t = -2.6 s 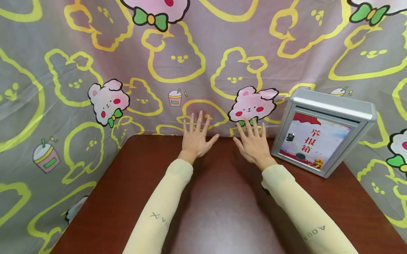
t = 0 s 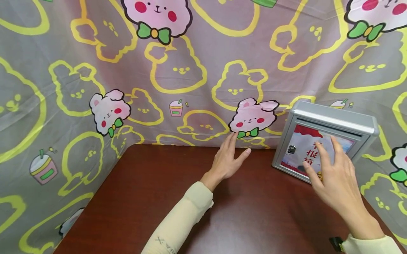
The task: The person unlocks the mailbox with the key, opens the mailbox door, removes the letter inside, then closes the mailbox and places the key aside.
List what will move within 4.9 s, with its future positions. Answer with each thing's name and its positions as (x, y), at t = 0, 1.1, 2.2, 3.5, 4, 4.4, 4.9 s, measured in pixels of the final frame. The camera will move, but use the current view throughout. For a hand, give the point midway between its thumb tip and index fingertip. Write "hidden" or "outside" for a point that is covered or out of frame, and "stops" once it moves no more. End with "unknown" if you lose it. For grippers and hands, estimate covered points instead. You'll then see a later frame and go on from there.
silver metal mailbox: (323, 145) (323, 145) (323, 145) (324, 145) (323, 144) (325, 136) (323, 134)
left hand: (244, 140) (267, 140) (285, 129) (292, 123) (292, 121) (291, 114) (288, 110)
right hand: (311, 152) (351, 155) (357, 150) (349, 147) (348, 148) (352, 140) (351, 136)

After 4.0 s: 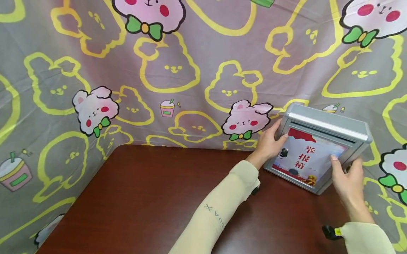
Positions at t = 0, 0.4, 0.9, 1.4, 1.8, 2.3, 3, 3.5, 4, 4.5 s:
silver metal mailbox: (316, 148) (319, 141) (317, 139) (309, 136) (292, 131) (268, 128) (244, 132) (233, 135) (225, 139) (225, 142)
left hand: (286, 125) (285, 117) (282, 114) (273, 112) (257, 110) (236, 108) (214, 115) (204, 119) (196, 124) (196, 128)
right hand: (340, 153) (345, 144) (345, 141) (334, 137) (314, 136) (289, 132) (267, 131) (256, 132) (248, 134) (246, 136)

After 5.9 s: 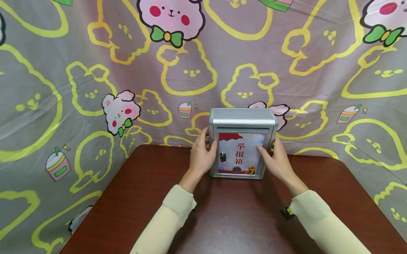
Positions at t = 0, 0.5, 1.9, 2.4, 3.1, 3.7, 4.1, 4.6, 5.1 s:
left hand: (214, 134) (209, 133) (221, 109) (221, 107) (219, 109) stops
right hand: (263, 139) (270, 142) (249, 157) (235, 159) (228, 159) (224, 160) (223, 161) stops

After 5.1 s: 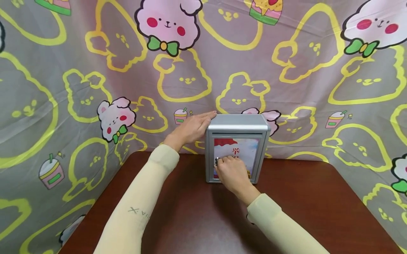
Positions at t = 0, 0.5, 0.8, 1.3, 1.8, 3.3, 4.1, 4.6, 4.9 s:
small black keys: (217, 162) (218, 161) (218, 160) (219, 161) (218, 160) (218, 163) (220, 163) (221, 167) (222, 169)
right hand: (218, 167) (219, 168) (220, 168) (219, 170) (219, 169) (220, 172) (223, 172) (224, 177) (225, 180)

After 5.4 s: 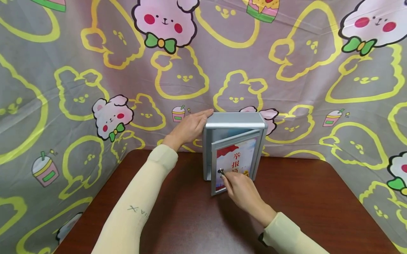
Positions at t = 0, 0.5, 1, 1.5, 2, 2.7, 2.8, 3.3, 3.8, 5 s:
small black keys: (221, 172) (224, 175) (226, 176) (230, 179) (233, 181) (236, 182) (237, 183) (240, 187) (244, 189) (254, 191)
right hand: (224, 183) (228, 186) (231, 188) (234, 188) (237, 190) (241, 192) (242, 193) (245, 196) (248, 198) (256, 197)

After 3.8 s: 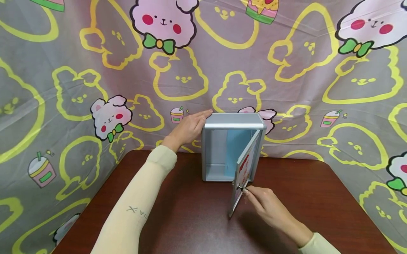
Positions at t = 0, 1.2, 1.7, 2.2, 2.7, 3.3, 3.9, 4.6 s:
small black keys: (242, 188) (252, 191) (261, 193) (269, 193) (276, 193) hidden hidden hidden
right hand: (246, 198) (254, 196) (262, 197) (270, 196) (272, 190) (276, 189) (281, 186) (288, 184)

